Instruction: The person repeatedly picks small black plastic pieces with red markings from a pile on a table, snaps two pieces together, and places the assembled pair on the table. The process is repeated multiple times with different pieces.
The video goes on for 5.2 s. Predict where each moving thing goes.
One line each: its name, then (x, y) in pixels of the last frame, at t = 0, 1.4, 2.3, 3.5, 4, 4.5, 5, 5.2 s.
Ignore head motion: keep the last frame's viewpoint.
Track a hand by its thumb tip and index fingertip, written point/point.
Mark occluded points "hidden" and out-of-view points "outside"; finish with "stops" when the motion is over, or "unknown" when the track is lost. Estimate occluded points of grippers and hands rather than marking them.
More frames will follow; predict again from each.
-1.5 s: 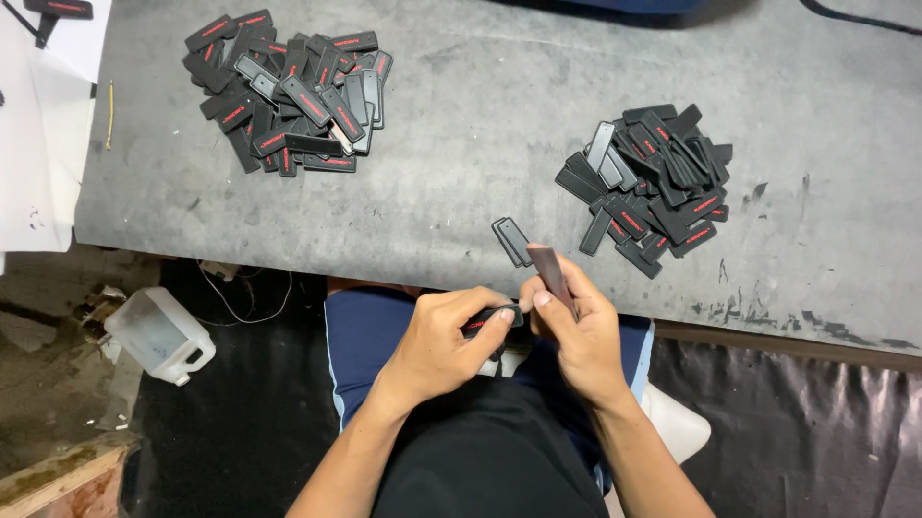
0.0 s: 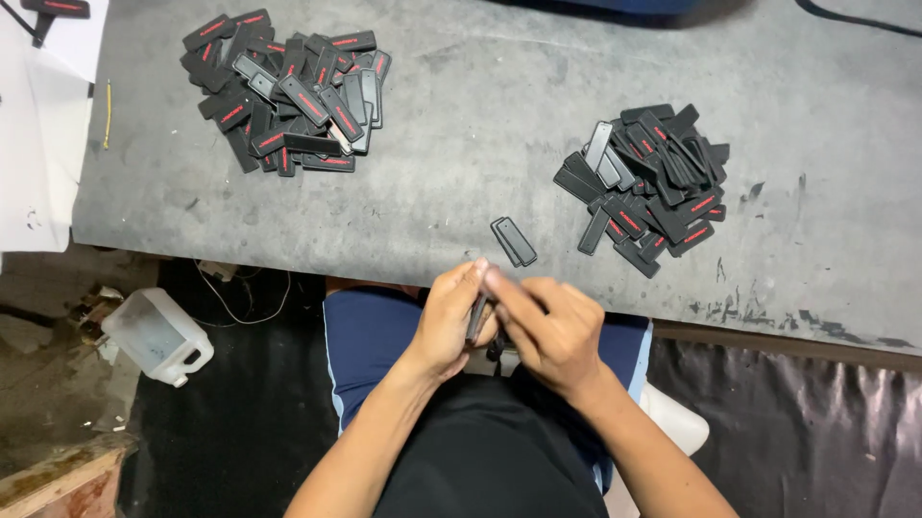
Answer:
brown sandpaper strip: (494, 283) (474, 318) (487, 294) (469, 339) (471, 336) (547, 218) (530, 244) (538, 230)
left hand: (480, 260)/(492, 291) (488, 261)/(494, 293) (486, 264)/(494, 287) (481, 261)/(487, 299) (486, 259)/(494, 294) (483, 259)/(492, 293) (483, 268)/(497, 303) (484, 276)/(502, 314)
right hand: (500, 308)/(491, 283) (484, 343)/(470, 318) (505, 321)/(483, 294) (481, 365)/(459, 341) (480, 363)/(462, 343) (555, 232)/(540, 200) (493, 285)/(530, 201) (523, 257)/(536, 196)

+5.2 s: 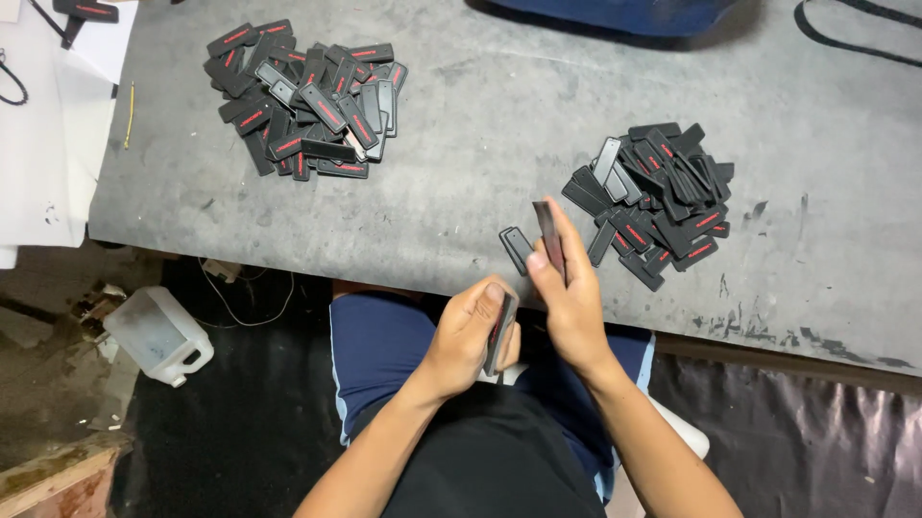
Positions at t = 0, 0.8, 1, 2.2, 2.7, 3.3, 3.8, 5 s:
brown sandpaper strip: (550, 239) (523, 315) (521, 315) (517, 314) (566, 311) (552, 293) (559, 288) (562, 282)
black plastic tag with red lettering: (500, 331) (496, 310) (495, 309) (494, 304) (481, 303) (504, 327) (508, 334) (506, 296)
left hand: (496, 282)/(512, 320) (505, 311)/(510, 319) (506, 308)/(513, 311) (504, 301)/(511, 310) (482, 302)/(496, 312) (525, 323)/(529, 329) (538, 328)/(537, 325) (505, 313)/(499, 278)
right hand: (536, 265)/(548, 206) (543, 333)/(525, 306) (541, 335)/(525, 304) (537, 336)/(521, 303) (564, 339)/(561, 290) (537, 328)/(537, 249) (538, 315)/(546, 242) (537, 301)/(544, 260)

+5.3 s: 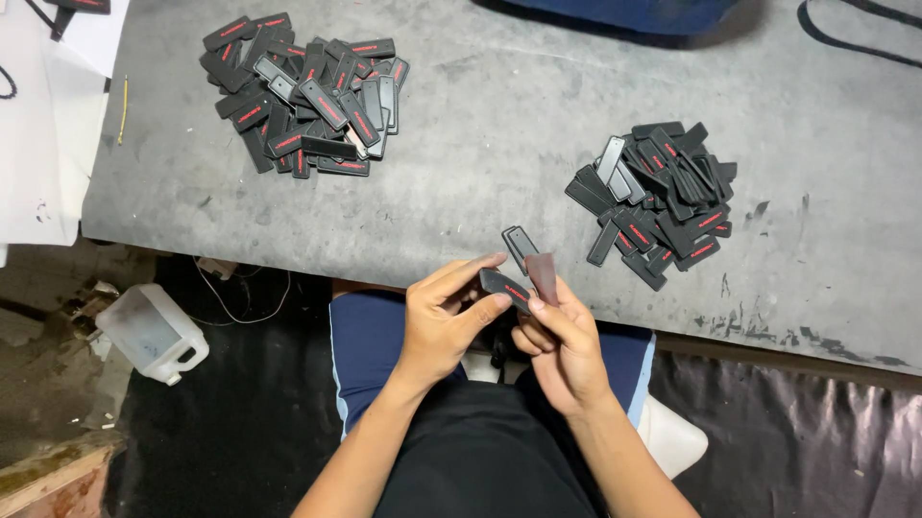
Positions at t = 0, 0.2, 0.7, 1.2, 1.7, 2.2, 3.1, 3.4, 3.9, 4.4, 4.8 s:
brown sandpaper strip: (543, 279) (539, 277) (519, 278) (518, 270) (554, 250) (554, 261) (555, 236) (505, 291) (523, 280) (513, 285) (487, 334)
black plastic tag with red lettering: (510, 291) (510, 291) (503, 286) (496, 276) (335, 104) (367, 113) stops
black plastic tag with red lettering: (523, 246) (523, 246) (523, 246) (523, 246) (523, 246) (525, 239) (511, 297) (504, 300) stops
left hand: (510, 297)/(500, 261) (506, 291)/(502, 261) (512, 294)/(503, 267) (510, 288)/(506, 274) (342, 134)/(281, 102) (489, 230)/(504, 236) (506, 252)/(521, 281) (506, 254)/(520, 283) stops
right hand: (530, 303)/(525, 268) (530, 302)/(520, 267) (514, 304)/(500, 272) (509, 291)/(499, 263) (532, 267)/(563, 223) (527, 264)/(552, 235) (561, 248)/(572, 208) (509, 317)/(505, 283) (537, 300)/(526, 272) (527, 302)/(516, 278) (507, 351)/(491, 328)

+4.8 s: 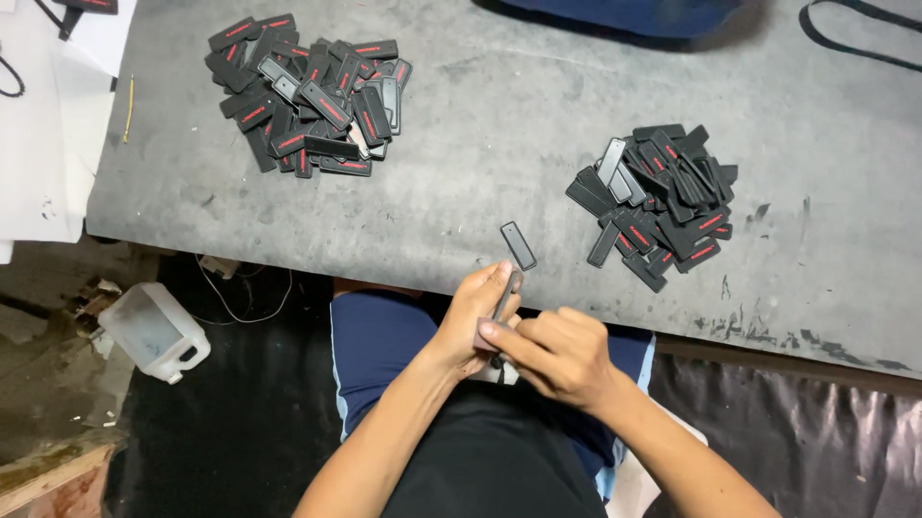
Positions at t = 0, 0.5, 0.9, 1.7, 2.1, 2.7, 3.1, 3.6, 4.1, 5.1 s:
brown sandpaper strip: (486, 335) (483, 334) (507, 285) (498, 317) (517, 286) (497, 312) (508, 291) (498, 306) (495, 324) (555, 235)
black plastic tag with red lettering: (503, 302) (503, 301) (501, 306) (502, 314) (502, 321) (502, 308) (499, 310) (498, 305) (503, 302) (509, 318)
right hand: (505, 353)/(490, 329) (503, 351)/(488, 331) (521, 313)/(508, 284) (514, 342)/(497, 312) (531, 308)/(522, 278) (515, 342)/(498, 312) (523, 316)/(511, 290) (515, 328)/(504, 304) (515, 350)/(498, 320) (565, 255)/(554, 227)

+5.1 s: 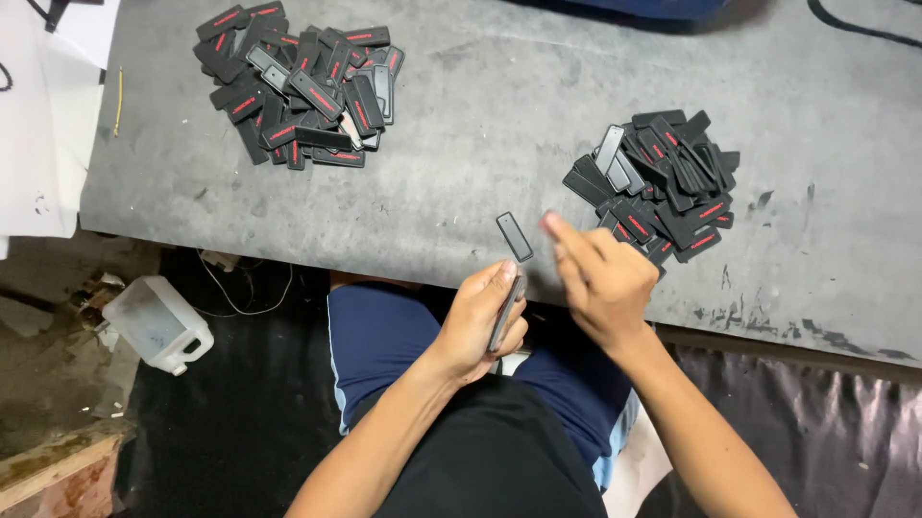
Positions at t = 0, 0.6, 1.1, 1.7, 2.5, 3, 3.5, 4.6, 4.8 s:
brown sandpaper strip: (552, 227) (538, 269) (590, 225) (570, 288) (532, 300) (530, 295) (527, 298) (524, 312) (587, 296)
black plastic tag with red lettering: (504, 312) (499, 302) (498, 319) (504, 319) (521, 307) (518, 301) (513, 303) (478, 285) (491, 295)
left hand: (511, 263)/(517, 297) (500, 255)/(510, 286) (500, 264)/(514, 300) (499, 267)/(509, 299) (538, 307)/(537, 315) (533, 298)/(530, 309) (527, 296)/(532, 308) (485, 273)/(493, 290) (502, 287)/(507, 300)
right hand: (562, 248)/(551, 219) (472, 341)/(536, 220) (574, 235)/(593, 187) (526, 314)/(567, 237) (545, 316)/(533, 289) (547, 311)/(529, 283) (541, 315)/(525, 285) (536, 330)/(522, 300) (576, 317)/(583, 254)

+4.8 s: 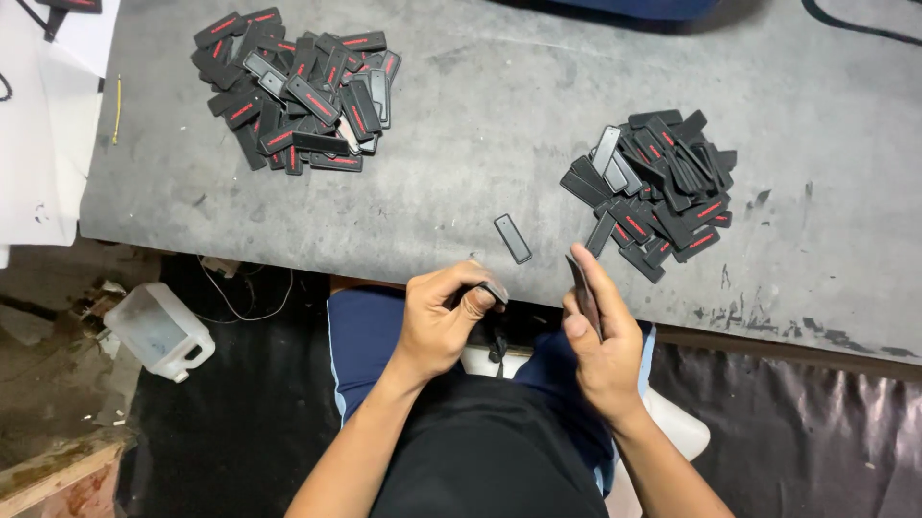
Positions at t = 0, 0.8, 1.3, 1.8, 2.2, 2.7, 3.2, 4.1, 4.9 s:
brown sandpaper strip: (583, 294) (570, 310) (491, 330) (483, 332) (505, 283) (510, 288) (499, 301) (508, 283) (490, 320)
black plastic tag with red lettering: (487, 294) (511, 314) (491, 290) (492, 301) (491, 317) (494, 319) (493, 315) (495, 321) (491, 305)
left hand: (498, 286)/(503, 298) (531, 322)/(519, 288) (487, 245)/(501, 276) (498, 258)/(509, 287) (506, 261)/(508, 290) (512, 262)/(513, 293) (507, 263)/(519, 293) (506, 264)/(500, 294) (503, 259)/(513, 288)
right hand: (573, 314)/(579, 252) (539, 309)/(569, 259) (504, 354)/(493, 323) (499, 353)/(481, 330) (517, 306)/(508, 281) (524, 308)/(513, 284) (516, 324)/(500, 301) (526, 310)/(514, 277) (501, 346)/(486, 320)

